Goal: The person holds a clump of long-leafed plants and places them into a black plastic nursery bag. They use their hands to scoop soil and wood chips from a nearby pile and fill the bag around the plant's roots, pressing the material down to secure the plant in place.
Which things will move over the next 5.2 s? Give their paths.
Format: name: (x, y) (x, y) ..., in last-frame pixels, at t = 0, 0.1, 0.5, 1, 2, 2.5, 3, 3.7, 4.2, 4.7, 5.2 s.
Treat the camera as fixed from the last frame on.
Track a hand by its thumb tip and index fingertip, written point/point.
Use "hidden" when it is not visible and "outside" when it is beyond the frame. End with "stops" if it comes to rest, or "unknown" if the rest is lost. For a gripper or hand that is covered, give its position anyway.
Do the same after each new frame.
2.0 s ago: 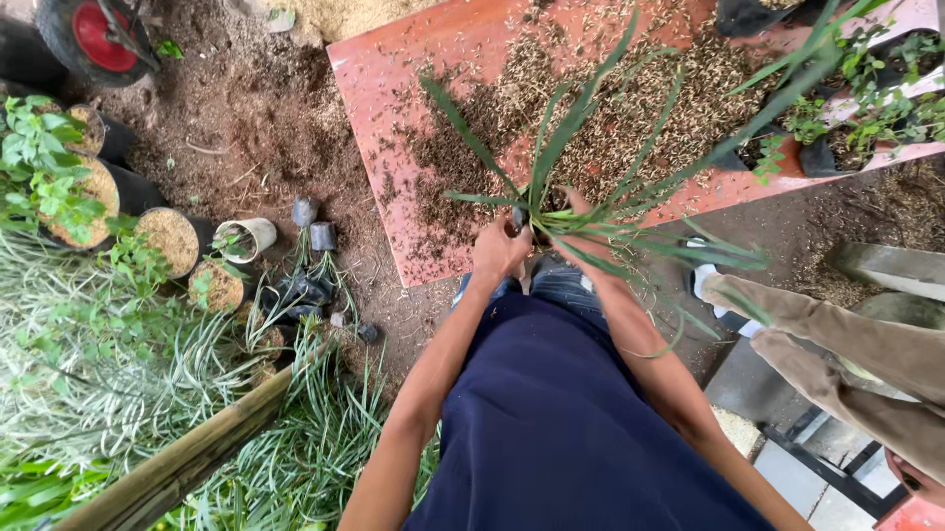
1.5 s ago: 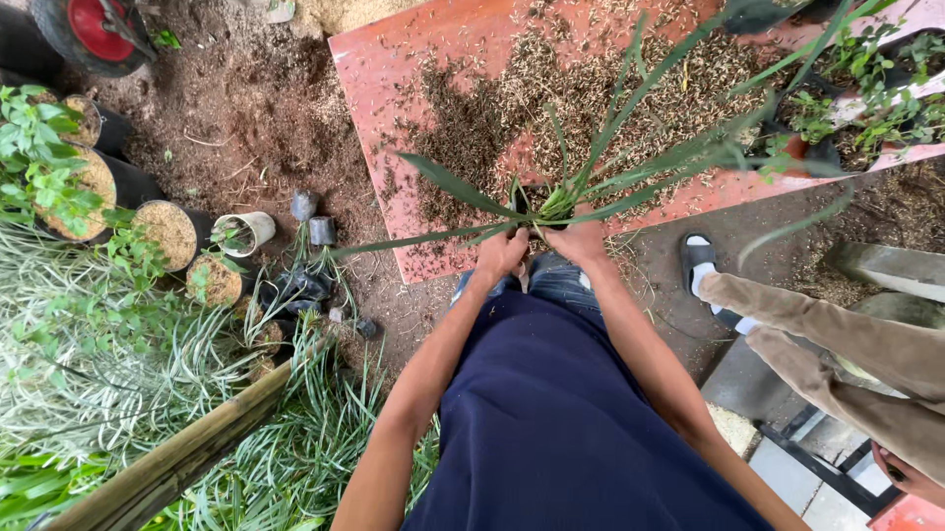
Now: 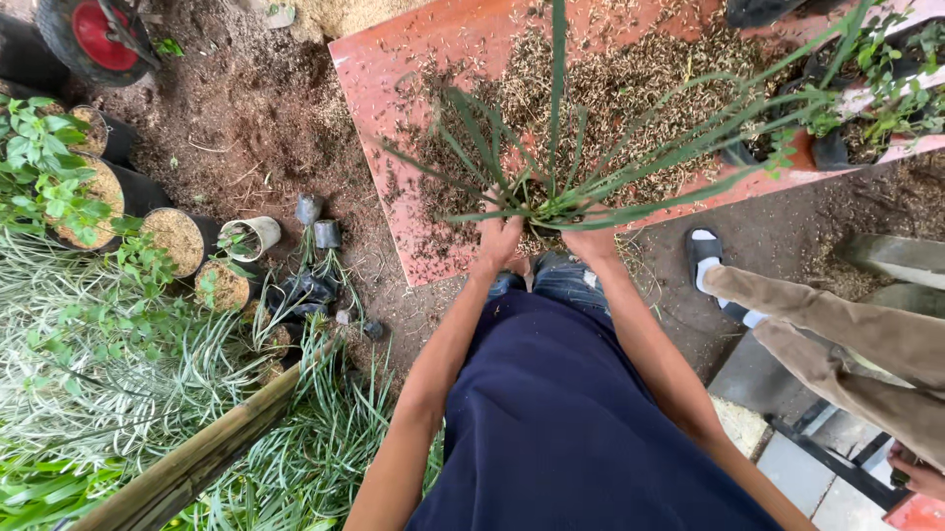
long-leafed green plant clump: (554, 199) (555, 204) (551, 201) (563, 198) (561, 196) (559, 194) (551, 198) (537, 191) (529, 189) (542, 196) (558, 197)
black plastic nursery bag: (537, 212) (537, 213) (540, 209) (550, 211) (543, 212) (545, 213) (545, 224) (550, 225) (550, 222) (556, 227) (540, 220)
left hand: (528, 211)/(516, 199) (536, 203)/(522, 190) (538, 191)/(539, 176) (542, 192)/(553, 184) (530, 209)/(521, 195) (542, 197)/(539, 192) (547, 201)/(558, 190) (548, 217)/(542, 213) (542, 217)/(543, 209) (561, 206)/(558, 188) (536, 198)/(541, 184)
right hand: (561, 216)/(560, 207) (586, 210)/(572, 201) (541, 220)/(552, 211) (541, 184)/(533, 179) (538, 200)/(536, 197) (547, 204)/(548, 208) (550, 188)/(562, 209) (541, 204)/(541, 202) (555, 216)/(556, 203) (562, 217)/(563, 210) (561, 211)/(566, 222)

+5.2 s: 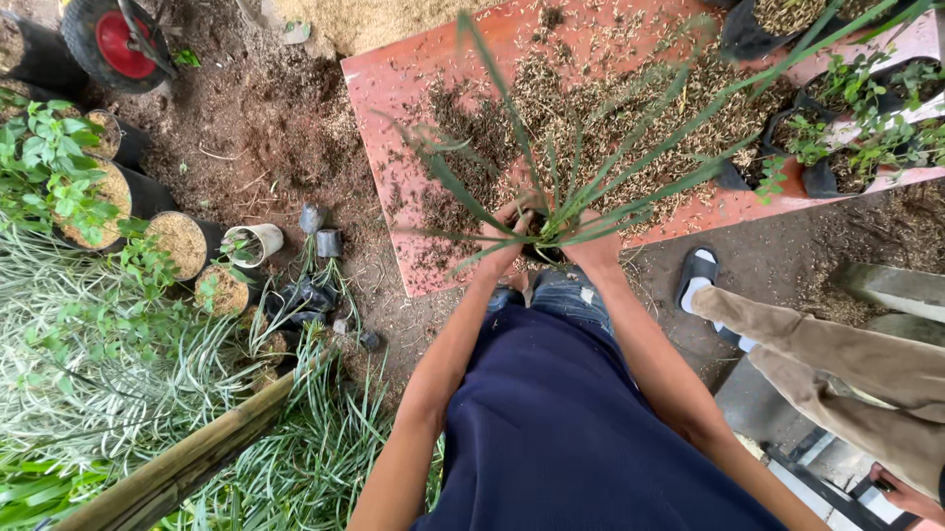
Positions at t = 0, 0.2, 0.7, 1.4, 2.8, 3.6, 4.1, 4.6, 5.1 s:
long-leafed green plant clump: (558, 214) (564, 214) (566, 219) (557, 222) (555, 227) (566, 231) (534, 166) (507, 164) (510, 169)
left hand: (537, 214)/(542, 201) (536, 218)/(544, 205) (542, 220)/(542, 204) (535, 229)/(543, 223) (526, 217)/(536, 208) (563, 252)/(559, 212) (540, 216)/(548, 230) (535, 193)/(547, 222) (537, 199)/(561, 210)
right hand: (561, 228)/(566, 239) (565, 227)/(569, 240) (562, 201)/(576, 213) (539, 227)/(544, 215) (531, 220)/(543, 224) (540, 265)/(552, 182) (663, 179)/(664, 168) (606, 200)/(639, 154) (581, 228)/(580, 206)

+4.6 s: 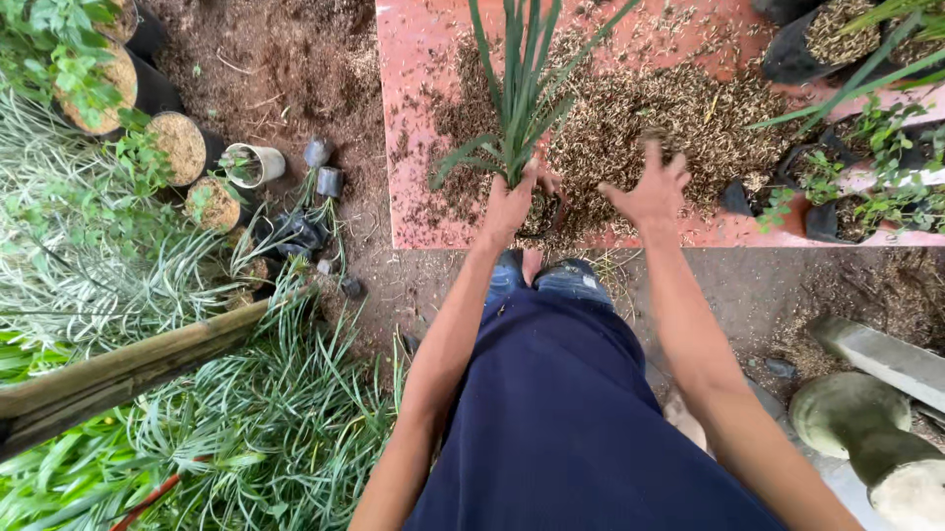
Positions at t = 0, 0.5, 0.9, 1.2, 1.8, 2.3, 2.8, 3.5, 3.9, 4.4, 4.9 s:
long-leafed green plant clump: (517, 130) (519, 135) (506, 150) (527, 154) (553, 200) stops
black plastic nursery bag: (537, 214) (537, 214) (537, 214) (537, 214) (524, 224) (516, 219) (521, 218) (514, 208) (513, 209) (514, 206) (515, 199)
left hand: (538, 166)/(544, 199) (539, 173)/(560, 190) (534, 180)/(555, 182) (552, 199)/(558, 194) (540, 267)/(494, 190) (524, 234)/(523, 250) (529, 245)/(519, 244) (515, 213)/(511, 178) (508, 221)/(537, 202) (516, 218)/(523, 207) (518, 232)/(517, 209)
right hand: (609, 194)/(653, 154) (577, 215)/(581, 194) (555, 229)/(549, 212) (584, 216)/(571, 193) (550, 233)/(565, 233) (562, 213)/(572, 227) (584, 208)/(581, 201) (557, 194)/(592, 140) (573, 179)/(577, 171) (540, 211)/(521, 200) (521, 216)/(492, 206)

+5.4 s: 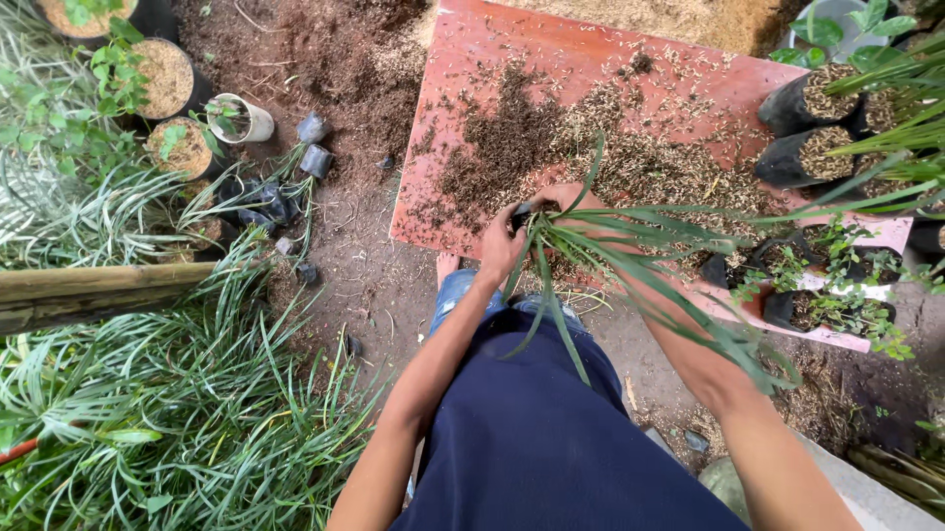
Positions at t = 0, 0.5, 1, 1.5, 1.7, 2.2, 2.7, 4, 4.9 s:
long-leafed green plant clump: (576, 230) (583, 235) (580, 237) (589, 235) (583, 233) (589, 237) (594, 237) (584, 238) (581, 241)
black plastic nursery bag: (532, 221) (542, 218) (544, 211) (555, 213) (546, 214) (553, 207) (555, 205) (551, 212) (546, 217)
left hand: (531, 231)/(528, 199) (536, 223)/(536, 192) (536, 218)/(553, 186) (560, 205)/(570, 188) (544, 217)/(533, 186) (561, 210)/(562, 172) (552, 243)/(572, 215) (562, 207)/(559, 194) (549, 244)/(527, 220)
right hand: (539, 227)/(524, 209) (541, 214)/(551, 199) (555, 216)/(544, 207) (560, 203)/(559, 196) (595, 185)/(602, 177) (588, 229)/(602, 195) (583, 207)/(576, 190) (565, 208)/(562, 207) (560, 235)/(575, 227)

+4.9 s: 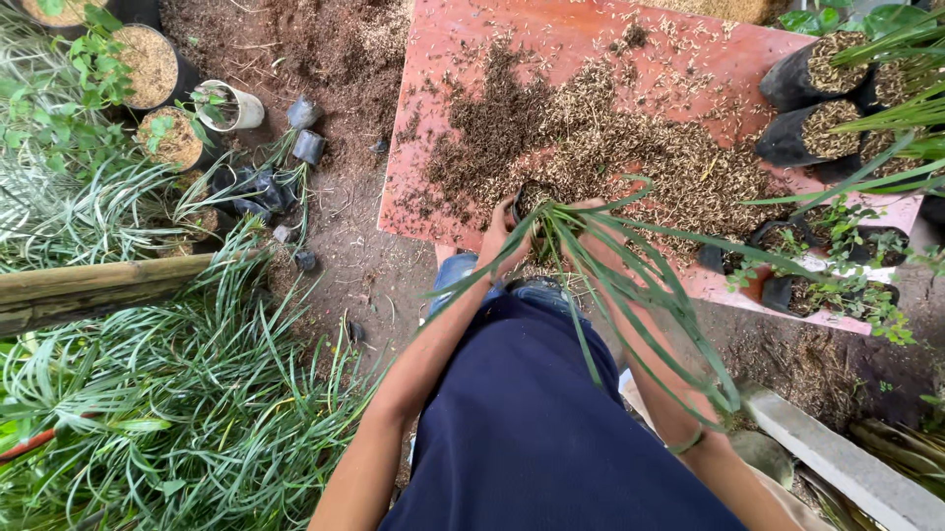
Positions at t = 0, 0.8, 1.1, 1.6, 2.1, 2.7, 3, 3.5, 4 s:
long-leafed green plant clump: (573, 230) (567, 222) (567, 222) (559, 192) (550, 166) (508, 216) (479, 231) (494, 262) (486, 279)
black plastic nursery bag: (536, 207) (553, 203) (558, 211) hidden hidden (557, 205) (557, 205) (557, 205) (546, 214)
left hand: (539, 235)/(517, 210) (559, 238)/(539, 175) (582, 212)/(584, 188) (611, 229)/(606, 195) (528, 258)/(508, 220) (574, 229)/(560, 207) (551, 222)/(546, 205) (578, 251)/(579, 254) (525, 278)/(565, 274)
right hand: (551, 225)/(567, 215) (575, 200)/(579, 178) (564, 235)/(583, 210) (527, 225)/(541, 210) (519, 214)/(526, 213) (681, 128)/(677, 108) (626, 173)/(634, 140) (594, 206)/(593, 185) (574, 223)/(552, 213)

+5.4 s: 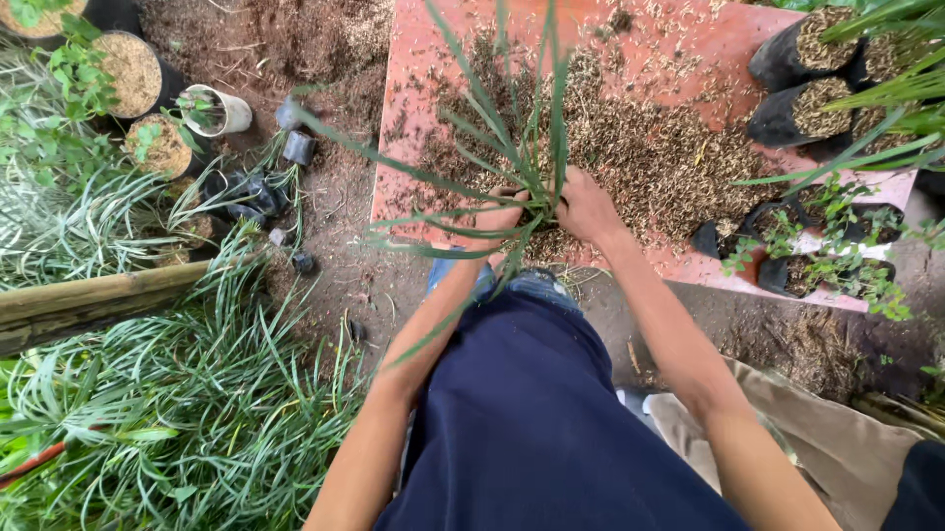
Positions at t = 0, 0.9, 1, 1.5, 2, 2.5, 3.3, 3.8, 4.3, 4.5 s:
left hand: (543, 198)/(532, 200) (545, 198)/(546, 184) (542, 201)/(544, 179) (544, 211)/(541, 193) (539, 208)/(538, 191) (538, 205)/(542, 192) (542, 233)/(534, 237) (547, 225)/(551, 238) (520, 229)/(522, 231) (528, 234)/(524, 234)
right hand: (547, 203)/(549, 203) (556, 208)/(562, 200) (559, 209)/(562, 201) (559, 206)/(559, 196) (549, 205)/(548, 201) (540, 189)/(565, 215) (558, 229)/(568, 214) (547, 232)/(551, 210) (546, 240)/(562, 208) (550, 245)/(563, 189)

